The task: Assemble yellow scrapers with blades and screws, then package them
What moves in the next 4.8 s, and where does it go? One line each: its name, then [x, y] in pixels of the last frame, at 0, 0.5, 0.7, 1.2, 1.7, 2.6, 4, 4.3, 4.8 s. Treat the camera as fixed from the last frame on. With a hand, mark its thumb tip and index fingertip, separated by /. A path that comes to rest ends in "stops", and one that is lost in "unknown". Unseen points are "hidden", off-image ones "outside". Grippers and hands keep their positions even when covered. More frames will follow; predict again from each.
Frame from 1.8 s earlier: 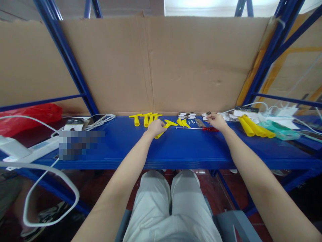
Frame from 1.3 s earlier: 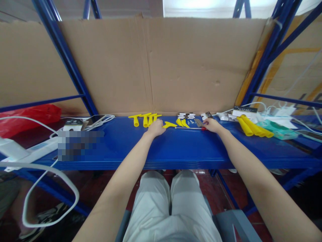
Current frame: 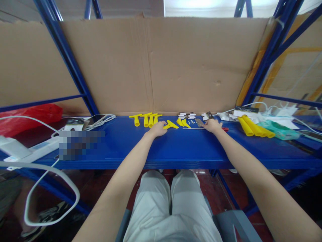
yellow scraper handle: [167, 126] [167, 126] [167, 126] [167, 126] [167, 126] [170, 126] [172, 126] [173, 126] [178, 123]
metal scraper blade: [200, 124] [201, 123] [202, 123] [202, 123] [202, 123] [188, 116] [183, 120] stops
left hand: [165, 129]/[167, 124] [166, 129]/[167, 124] [165, 129]/[167, 124] [166, 129]/[167, 124] [166, 129]/[167, 124] [167, 129]/[171, 122] [171, 129]/[176, 122] [172, 129]/[177, 121] [174, 129]/[183, 123]
right hand: [202, 125]/[204, 127] [203, 126]/[206, 126] [203, 126]/[207, 123] [202, 125]/[205, 125] [206, 125]/[206, 127] [193, 118]/[194, 120] [182, 128]/[186, 128] stops

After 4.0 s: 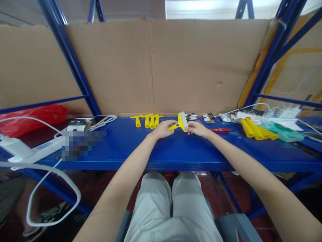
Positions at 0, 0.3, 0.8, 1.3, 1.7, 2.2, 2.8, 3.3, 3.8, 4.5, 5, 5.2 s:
yellow scraper handle: [174, 127] [174, 127] [180, 124] [180, 129] [181, 130] [181, 128] [178, 128] stops
metal scraper blade: [185, 121] [185, 121] [185, 122] [185, 128] [189, 133] [189, 130] [183, 126] [180, 126] stops
left hand: [172, 130]/[178, 123] [173, 130]/[179, 122] [175, 130]/[184, 124] [177, 133]/[186, 130] [181, 134]/[189, 132] [178, 133]/[188, 129] [175, 131]/[182, 126] stops
right hand: [184, 129]/[187, 129] [183, 130]/[187, 129] [184, 130]/[188, 130] [185, 129]/[186, 128] [185, 127]/[188, 127] [186, 126]/[188, 126] [184, 127]/[186, 129] [192, 125]/[190, 127] [187, 128]/[186, 131] [188, 129]/[188, 127] [190, 128]/[189, 128] [192, 124]/[191, 126]

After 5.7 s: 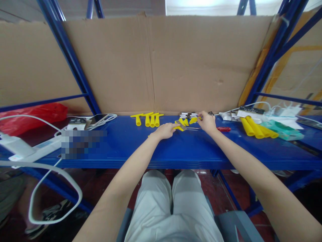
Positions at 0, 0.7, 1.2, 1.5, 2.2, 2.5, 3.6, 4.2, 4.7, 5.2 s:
yellow clamp plate: [194, 120] [196, 121] [195, 120] [193, 120] [186, 123] [189, 121] [188, 115] [187, 119] stops
right hand: [199, 118]/[197, 116] [199, 115]/[198, 114] [197, 119]/[196, 117] [195, 121]/[194, 122] [190, 123]/[190, 125] [193, 121]/[191, 123] [188, 113]/[189, 116] [187, 119]/[187, 118] [187, 120]/[187, 120] [188, 120]/[188, 120]

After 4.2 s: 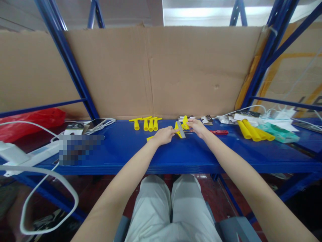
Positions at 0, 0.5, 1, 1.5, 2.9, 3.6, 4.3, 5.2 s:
yellow clamp plate: [185, 122] [184, 123] [185, 122] [183, 126] [179, 129] [180, 129] [179, 133] [179, 133]
left hand: [173, 134]/[179, 130] [173, 134]/[179, 131] [172, 134]/[177, 131] [173, 135]/[177, 129] [173, 135]/[176, 123] [174, 133]/[179, 129] stops
right hand: [185, 123]/[185, 122] [185, 123]/[185, 124] [186, 124]/[186, 124] [183, 125]/[188, 127] [178, 129]/[183, 131] [180, 128]/[181, 128] [178, 131]/[181, 133] [195, 125]/[191, 126]

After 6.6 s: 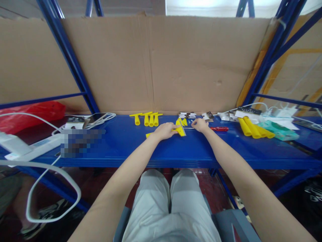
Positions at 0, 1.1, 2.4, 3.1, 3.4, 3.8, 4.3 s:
right hand: [193, 125]/[191, 126] [192, 126]/[192, 127] [194, 126]/[191, 127] [181, 121]/[179, 123] stops

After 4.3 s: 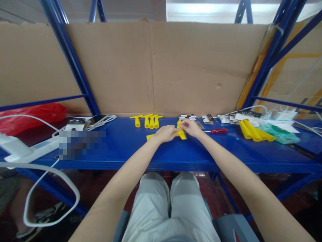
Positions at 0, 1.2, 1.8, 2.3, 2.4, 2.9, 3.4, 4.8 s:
yellow scraper handle: [176, 133] [174, 130] [174, 128] [174, 128] [174, 127] [159, 124] [161, 128] [161, 136]
metal scraper blade: hidden hidden hidden hidden hidden [163, 103] [160, 109] [171, 120]
yellow clamp plate: [181, 133] [179, 127] [178, 125] [179, 126] [179, 124] [163, 108] [160, 112] [170, 123]
left hand: [178, 134]/[181, 130] [176, 130]/[179, 126] [174, 130]/[176, 122] [172, 128]/[177, 121] [173, 127]/[178, 121] [169, 112]/[165, 115] [165, 116]/[164, 115] [172, 128]/[172, 126]
right hand: [181, 126]/[181, 126] [179, 126]/[180, 126] [175, 130]/[176, 131] [175, 126]/[177, 130] [180, 120]/[179, 127] [199, 125]/[196, 123] [196, 125]/[195, 126] [178, 124]/[180, 123]

